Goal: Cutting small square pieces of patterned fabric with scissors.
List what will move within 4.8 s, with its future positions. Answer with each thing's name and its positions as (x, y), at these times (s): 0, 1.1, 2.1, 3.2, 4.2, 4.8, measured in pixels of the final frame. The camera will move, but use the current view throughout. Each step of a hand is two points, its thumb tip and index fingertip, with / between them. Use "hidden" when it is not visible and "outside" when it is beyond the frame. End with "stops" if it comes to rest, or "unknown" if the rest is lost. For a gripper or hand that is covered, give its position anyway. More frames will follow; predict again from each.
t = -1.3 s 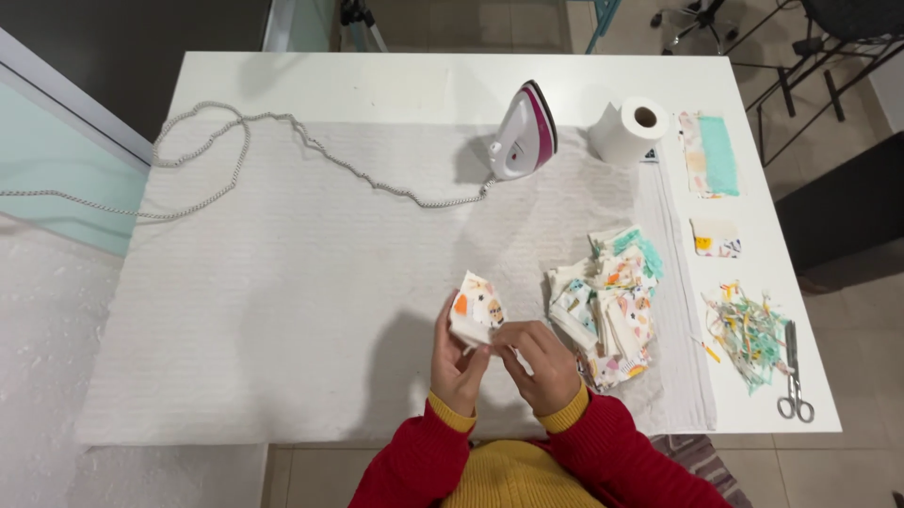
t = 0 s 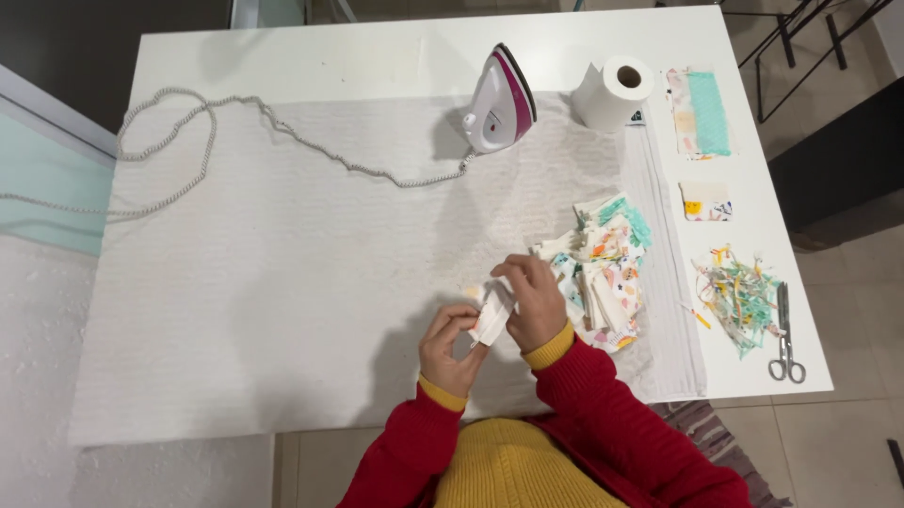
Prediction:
small white patterned fabric pouch: (492, 312) (456, 350) (460, 343) (458, 347) (435, 358) (446, 331)
left hand: (487, 333)/(479, 319) (417, 337)/(451, 362) (419, 347)/(451, 359) (412, 345)/(445, 358) (413, 346)/(409, 308) (429, 334)/(419, 322)
right hand: (498, 288)/(499, 271) (476, 315)/(458, 318) (480, 311)/(459, 321) (483, 319)/(457, 329) (451, 346)/(438, 346) (469, 325)/(466, 306)

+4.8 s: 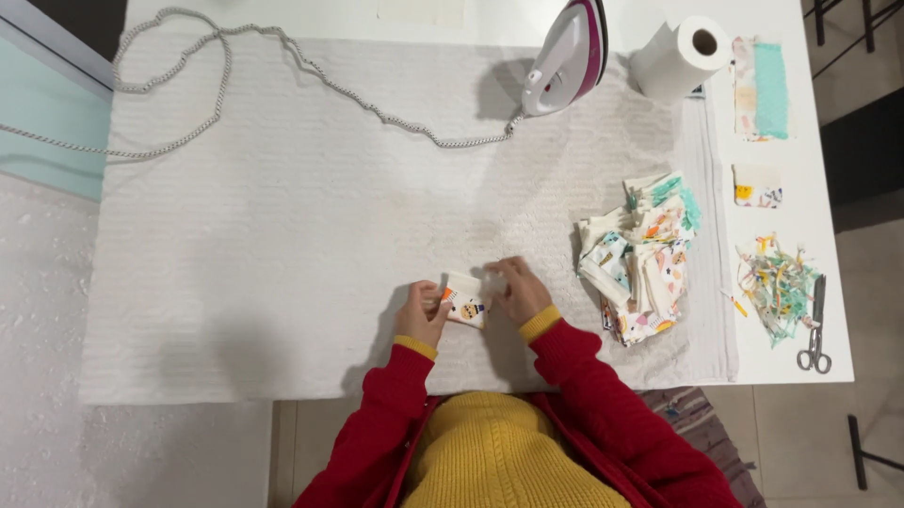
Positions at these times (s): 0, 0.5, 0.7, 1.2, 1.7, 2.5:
small white patterned fabric pouch: (465, 301) (468, 307) (469, 306) (472, 307) (473, 309) (498, 300)
left hand: (447, 303)/(436, 291) (465, 323)/(470, 287) (467, 323)/(460, 280) (466, 335)/(480, 323) (452, 308)/(456, 300) (495, 311)/(499, 275)
right hand: (490, 296)/(487, 276) (475, 325)/(481, 284) (475, 324)/(482, 284) (539, 311)/(528, 281) (498, 312)/(500, 267) (509, 307)/(513, 272)

